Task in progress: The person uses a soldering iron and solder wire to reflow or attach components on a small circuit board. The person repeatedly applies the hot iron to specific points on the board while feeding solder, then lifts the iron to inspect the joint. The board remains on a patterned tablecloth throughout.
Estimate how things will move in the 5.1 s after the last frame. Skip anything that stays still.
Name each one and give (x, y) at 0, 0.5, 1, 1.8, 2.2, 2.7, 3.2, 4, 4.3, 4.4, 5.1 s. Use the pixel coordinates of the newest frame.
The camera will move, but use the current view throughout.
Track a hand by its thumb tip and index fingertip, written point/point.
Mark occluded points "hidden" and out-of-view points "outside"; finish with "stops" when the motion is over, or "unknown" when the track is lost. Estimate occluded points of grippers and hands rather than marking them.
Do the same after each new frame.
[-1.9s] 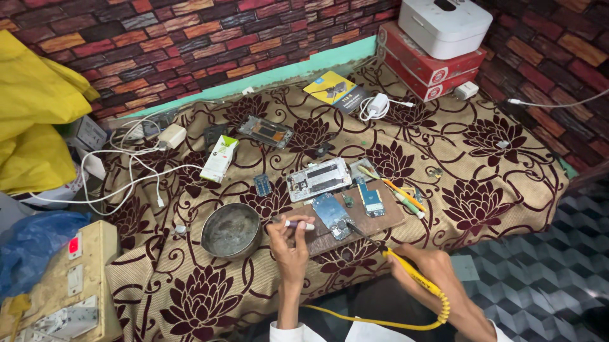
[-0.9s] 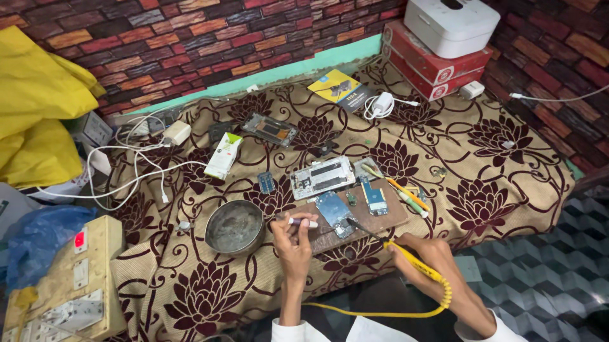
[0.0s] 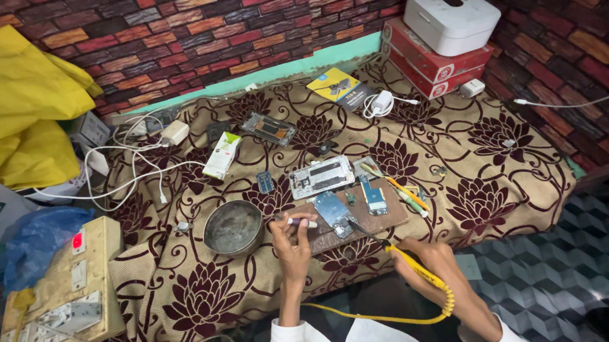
yellow soldering iron: (402, 254) (409, 254) (415, 229) (416, 215) (415, 219) (414, 216) (416, 224) (415, 218) (414, 221) (415, 221) (414, 216)
right hand: (395, 260)/(397, 253) (402, 256)/(404, 255) (409, 232)/(410, 240) (413, 211)/(410, 223) (411, 222)/(408, 225) (409, 216)/(418, 229) (410, 227)/(410, 230) (412, 213)/(410, 226) (408, 224)/(411, 231) (408, 223)/(410, 228) (413, 209)/(410, 222)

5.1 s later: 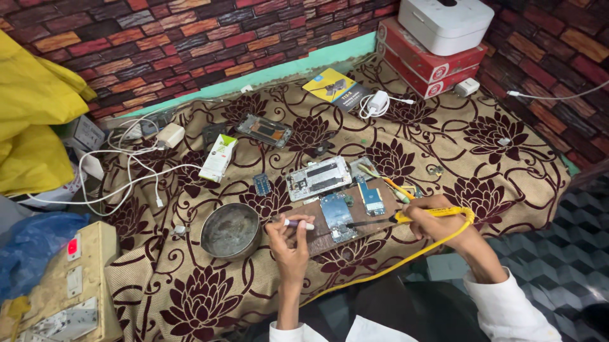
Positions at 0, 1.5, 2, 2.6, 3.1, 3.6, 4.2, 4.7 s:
yellow soldering iron: (410, 216) (409, 221) (404, 231) (402, 228) stops
right hand: (409, 210)/(407, 222) (405, 223)/(410, 233) (400, 239)/(396, 233) (405, 238)/(396, 230) (403, 226)/(405, 230) (398, 233)/(400, 232) (403, 225)/(403, 228) (401, 225)/(404, 227)

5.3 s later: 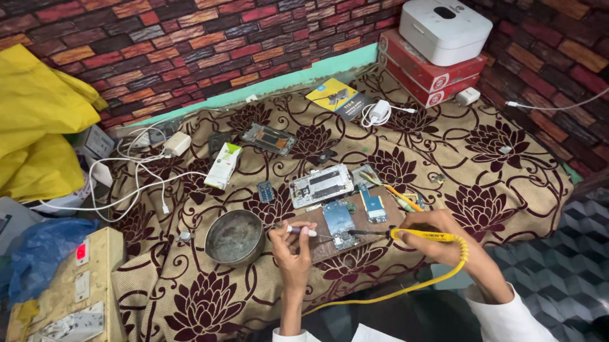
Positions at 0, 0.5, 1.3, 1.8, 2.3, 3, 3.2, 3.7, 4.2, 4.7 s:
right hand: (403, 238)/(405, 239) (403, 232)/(410, 239) (405, 242)/(405, 241) (407, 241)/(404, 243) (405, 233)/(408, 241) (409, 227)/(406, 235) (406, 229)/(405, 236) (403, 234)/(401, 232) (400, 241)/(403, 244) (397, 239)/(406, 245)

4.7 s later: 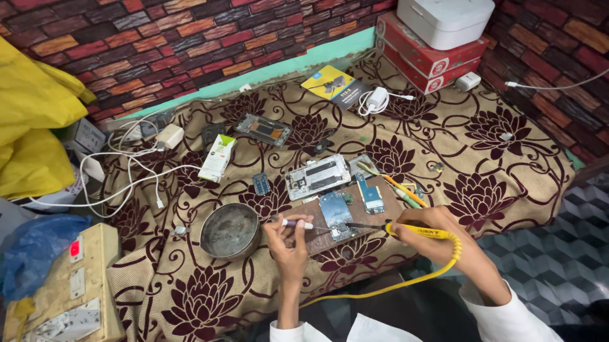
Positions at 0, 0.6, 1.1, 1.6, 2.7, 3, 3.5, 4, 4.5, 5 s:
right hand: (395, 229)/(404, 235) (397, 234)/(401, 236) (397, 233)/(406, 239) (403, 219)/(403, 229) (399, 236)/(397, 231) (398, 239)/(399, 235) (396, 225)/(397, 228) (398, 237)/(398, 235) (396, 241)/(393, 235) (398, 242)/(399, 240)

